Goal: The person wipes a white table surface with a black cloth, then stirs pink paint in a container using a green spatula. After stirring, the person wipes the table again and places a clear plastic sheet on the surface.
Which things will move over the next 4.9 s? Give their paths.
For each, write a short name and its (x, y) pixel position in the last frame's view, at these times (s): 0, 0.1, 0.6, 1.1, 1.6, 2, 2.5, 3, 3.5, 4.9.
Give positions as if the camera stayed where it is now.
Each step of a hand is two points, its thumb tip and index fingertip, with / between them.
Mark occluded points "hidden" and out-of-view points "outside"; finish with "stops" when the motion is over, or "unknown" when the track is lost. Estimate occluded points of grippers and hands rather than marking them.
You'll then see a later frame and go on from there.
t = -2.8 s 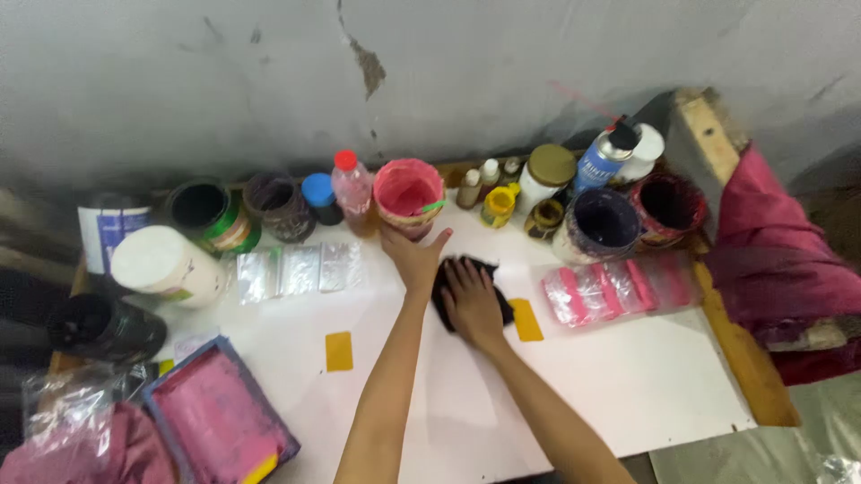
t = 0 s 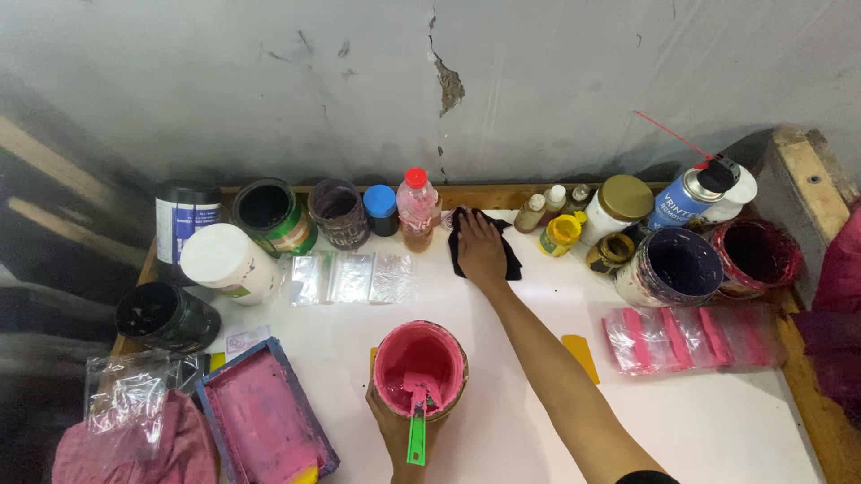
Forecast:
green-handled spatula: hidden hidden hidden (413, 422) (411, 411) (407, 405) (407, 407) (406, 405) (408, 411) (417, 424)
black cloth: (484, 246) (476, 252) (478, 272) (478, 254) (595, 419) (516, 409) (644, 456) (548, 413) (622, 446) (487, 239)
small printed label: (447, 219) (447, 219) (447, 219) (476, 274) (510, 336) (542, 394) (686, 476) outside outside hidden
right hand: (458, 235)/(457, 216) (446, 245)/(439, 230) (449, 263)/(449, 245) (448, 244)/(448, 229) (574, 405)/(564, 395) (472, 402)/(466, 381) (626, 431)/(656, 413) (522, 403)/(515, 375) (585, 414)/(601, 387) (465, 225)/(451, 210)

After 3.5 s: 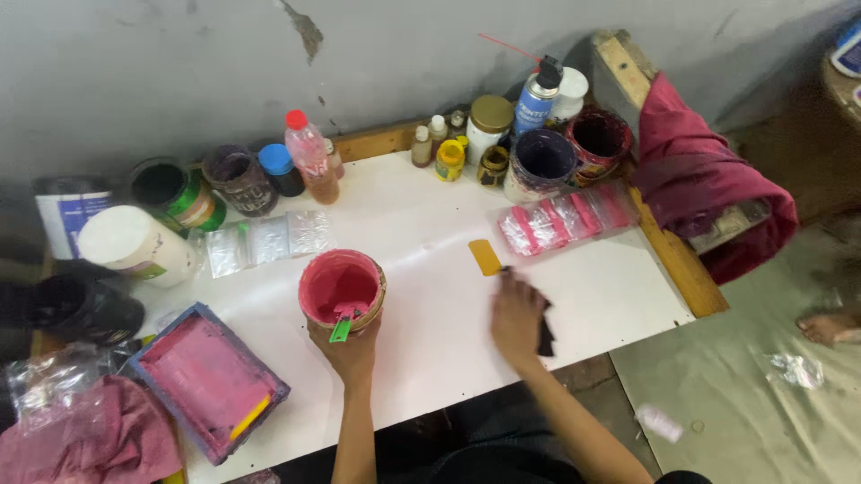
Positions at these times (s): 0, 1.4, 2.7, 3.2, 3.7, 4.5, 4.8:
pink paint container: (342, 290) (336, 281) (331, 276) (339, 281) (323, 307) (340, 295) (339, 297)
green-handled spatula: (342, 325) (345, 323) (340, 317) (346, 321) (303, 364) (343, 328) (341, 331)
black cloth: (530, 313) (390, 178) (378, 196) (396, 227) (395, 226) (438, 258) (446, 356)
left hand: (385, 310)/(318, 299) (376, 289)/(309, 270) (370, 286)/(310, 266) (373, 290)/(311, 272) (365, 313)/(337, 313) (390, 309)/(325, 296) (377, 307)/(333, 303)
right hand: (498, 298)/(506, 273) (373, 174)/(357, 162) (368, 204)/(344, 204) (386, 249)/(373, 249) (373, 246)/(354, 228) (393, 281)/(396, 246) (414, 418)/(396, 365)

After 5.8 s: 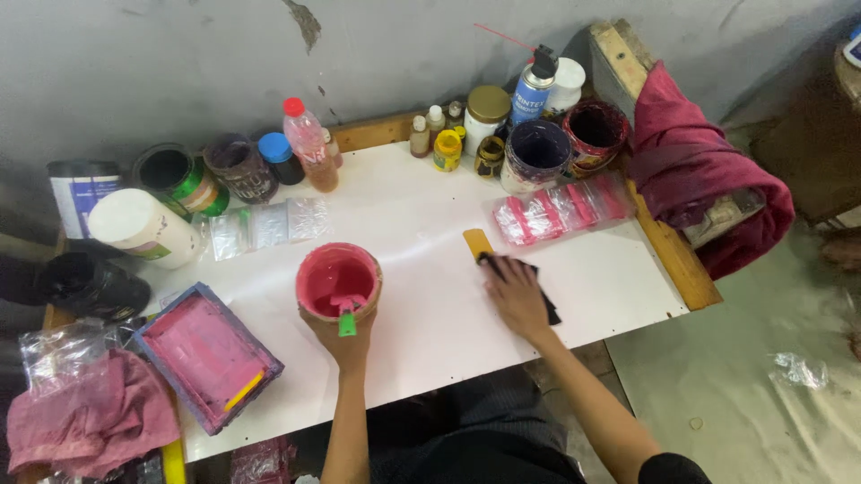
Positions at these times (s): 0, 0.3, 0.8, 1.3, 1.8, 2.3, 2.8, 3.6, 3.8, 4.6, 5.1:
pink paint container: (339, 282) (379, 266) (389, 273) (385, 272) (395, 275) (396, 275) (394, 275) (394, 277) (394, 276) (383, 272) (380, 271)
green-handled spatula: (347, 319) (391, 308) (419, 304) (419, 297) (428, 312) (435, 297) (434, 291) (444, 288) (443, 298) (420, 289) (433, 286)
black cloth: (523, 289) (497, 313) stops
left hand: (386, 291)/(309, 280) (412, 289)/(346, 258) (417, 298)/(355, 270) (417, 296)/(351, 263) (419, 301)/(364, 266) (407, 291)/(368, 264) (408, 293)/(370, 266) (405, 291)/(369, 266) (403, 288)/(367, 265) (402, 278)/(352, 262) (406, 280)/(347, 261)
right hand: (482, 288)/(477, 265) (429, 318)/(434, 274) (414, 321)/(416, 301) (414, 308)/(410, 292) (422, 320)/(418, 307) (426, 308)/(421, 292) (428, 296)/(423, 284) (440, 289)/(434, 284) (440, 296)/(436, 294) (432, 283)/(422, 286) (447, 274)/(436, 278)

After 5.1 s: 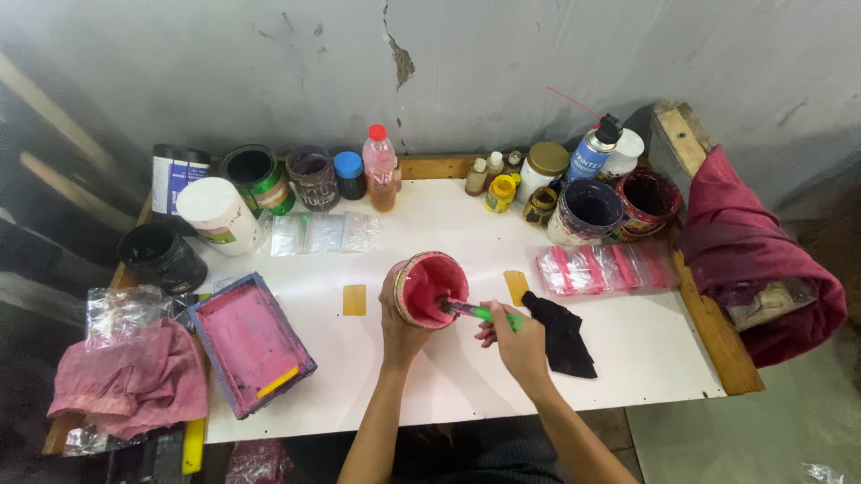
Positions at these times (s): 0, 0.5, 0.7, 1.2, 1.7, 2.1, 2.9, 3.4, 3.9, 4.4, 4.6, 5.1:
pink paint container: (429, 289) (440, 298) (444, 304) (441, 301) (440, 302) (445, 305) (441, 300) stops
green-handled spatula: (478, 312) (474, 280) (465, 281) (479, 271) (455, 289) (450, 278) (460, 297) (462, 306) (463, 320) (467, 315) (459, 318) (478, 322)
left hand: (451, 302)/(403, 273) (461, 318)/(413, 279) (467, 332)/(422, 282) (463, 331)/(417, 278) (463, 337)/(419, 282) (470, 337)/(426, 278) (469, 327)/(419, 281) (464, 319)/(409, 279) (456, 310)/(412, 278) (454, 308)/(413, 277) (455, 315)/(405, 278) (461, 315)/(410, 281)
right hand: (493, 303)/(481, 305) (474, 268)/(467, 274) (464, 269)/(461, 275) (475, 262)/(474, 270) (448, 290)/(443, 290) (440, 280)/(436, 278) (455, 306)/(450, 297) (455, 316)/(450, 307) (458, 327)/(456, 320) (482, 306)/(471, 310) (476, 316)/(465, 317) (495, 320)/(488, 322)

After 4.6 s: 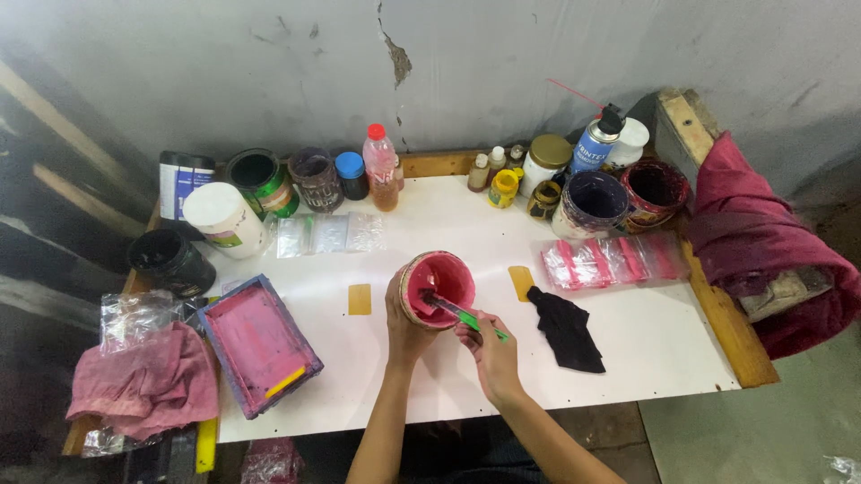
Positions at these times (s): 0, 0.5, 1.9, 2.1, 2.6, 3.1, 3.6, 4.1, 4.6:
pink paint container: (436, 289) (440, 293) (442, 298) (445, 297) (452, 303) (457, 303) (452, 300) (446, 299) (442, 295)
green-handled spatula: (463, 316) (482, 319) (462, 340) (474, 319) (484, 330) (488, 326) (484, 325) (480, 323) (489, 316)
left hand: (459, 313)/(408, 276) (465, 313)/(412, 279) (466, 321)/(417, 281) (468, 326)/(420, 276) (467, 327)/(430, 280) (462, 320)/(437, 284) (463, 319)/(432, 282) (465, 317)/(420, 279) (464, 317)/(413, 278)
right hand: (480, 314)/(469, 315) (499, 317)/(492, 319) (458, 345)/(450, 332) (472, 331)/(461, 319) (481, 340)/(471, 327) (484, 332)/(476, 319) (478, 327)/(472, 315) (491, 322)/(481, 319) (504, 318)/(492, 313)

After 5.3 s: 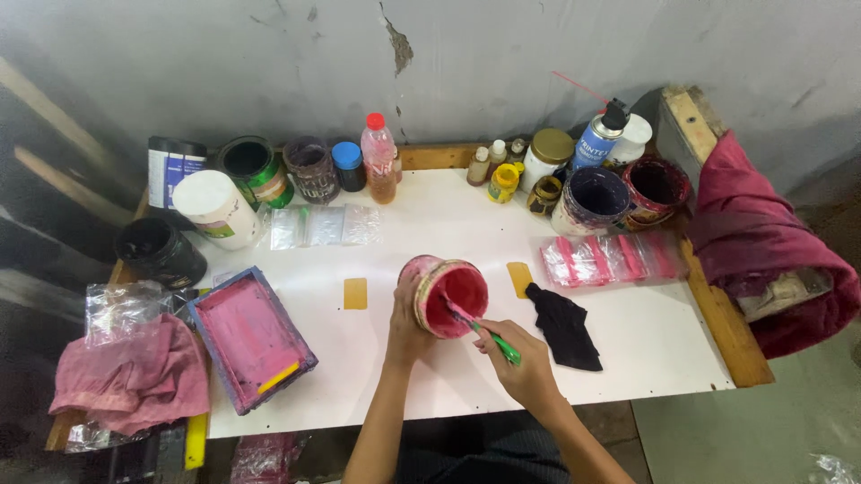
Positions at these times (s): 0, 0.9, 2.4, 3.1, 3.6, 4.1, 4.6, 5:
green-handled spatula: (484, 331) (483, 318) (454, 336) (484, 305) (452, 281) (461, 302) stops
left hand: (456, 317)/(417, 279) (445, 309)/(427, 281) (456, 315)/(411, 273) (452, 310)/(403, 272) (456, 318)/(403, 269) (457, 316)/(401, 269) (459, 322)/(407, 274) (457, 321)/(406, 277)
right hand: (481, 338)/(474, 325) (491, 317)/(482, 314) (449, 340)/(442, 329) (481, 305)/(475, 301) (453, 284)/(447, 284) (465, 316)/(451, 307) (463, 327)/(459, 319) (464, 323)/(455, 312)

